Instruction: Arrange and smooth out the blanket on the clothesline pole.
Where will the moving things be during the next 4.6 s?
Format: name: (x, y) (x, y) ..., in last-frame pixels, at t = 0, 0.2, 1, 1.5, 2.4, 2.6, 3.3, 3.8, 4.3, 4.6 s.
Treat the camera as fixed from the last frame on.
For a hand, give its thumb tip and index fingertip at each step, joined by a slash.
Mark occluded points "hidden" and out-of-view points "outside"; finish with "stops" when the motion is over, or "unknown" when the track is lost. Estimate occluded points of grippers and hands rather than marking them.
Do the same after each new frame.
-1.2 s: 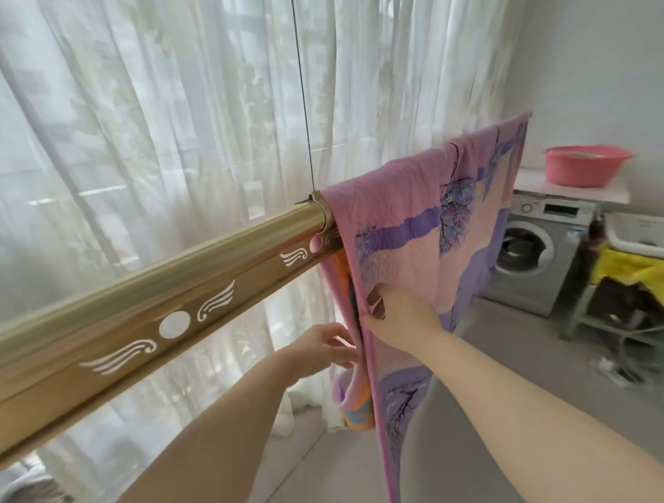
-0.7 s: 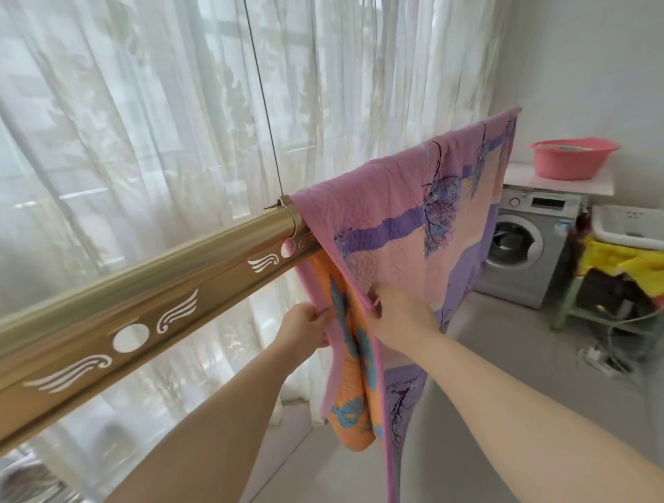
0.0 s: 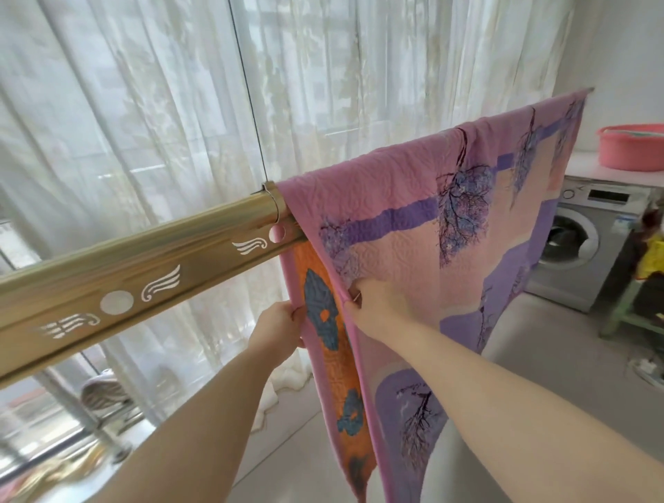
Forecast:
pink and purple tree-patterned blanket: (451, 259) (451, 267) (416, 264) (457, 267) (465, 213) (460, 206) (469, 197) (480, 191) (507, 181) (519, 177)
left hand: (298, 307)/(309, 324) (287, 333)/(294, 353) (226, 373)/(260, 375) (288, 337)/(303, 338) (468, 141)/(475, 139) (444, 125)/(444, 118) (416, 126)/(400, 142) (425, 117)/(409, 137) (496, 106)/(479, 121) (499, 103)/(481, 124)
right hand: (348, 298)/(349, 298) (317, 291)/(319, 293) (256, 263)/(262, 285) (348, 257)/(345, 280) (521, 163)/(515, 185) (508, 157)/(509, 176) (456, 119)/(442, 123) (478, 111)/(464, 120) (528, 104)/(513, 109) (530, 102)/(513, 108)

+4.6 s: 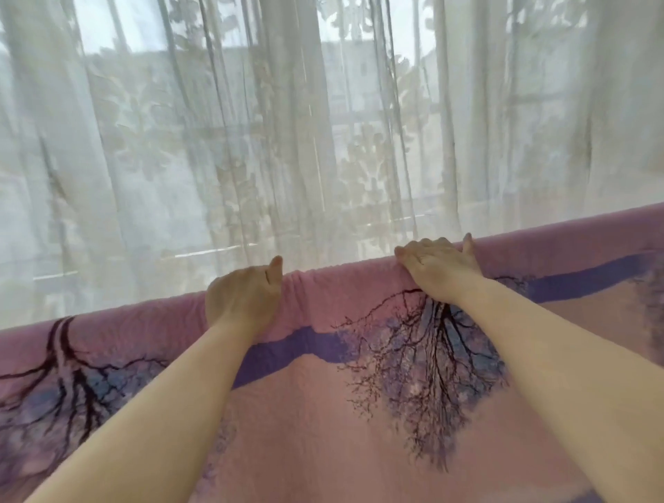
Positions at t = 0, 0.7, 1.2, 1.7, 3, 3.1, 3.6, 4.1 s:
pink and purple tree-patterned blanket: (322, 415) (427, 350) (465, 343) (546, 325) outside outside outside (644, 343)
left hand: (275, 257)/(270, 286) (427, 232)/(408, 253) (413, 228)/(401, 251) (495, 218)/(479, 238) (652, 186)/(622, 212) (657, 186)/(627, 213) (654, 188)/(621, 204) (598, 240)/(574, 210)
right hand: (403, 246)/(401, 247) (507, 222)/(491, 225) (521, 216)/(501, 227) (613, 205)/(591, 212) outside outside outside (654, 216)/(633, 205)

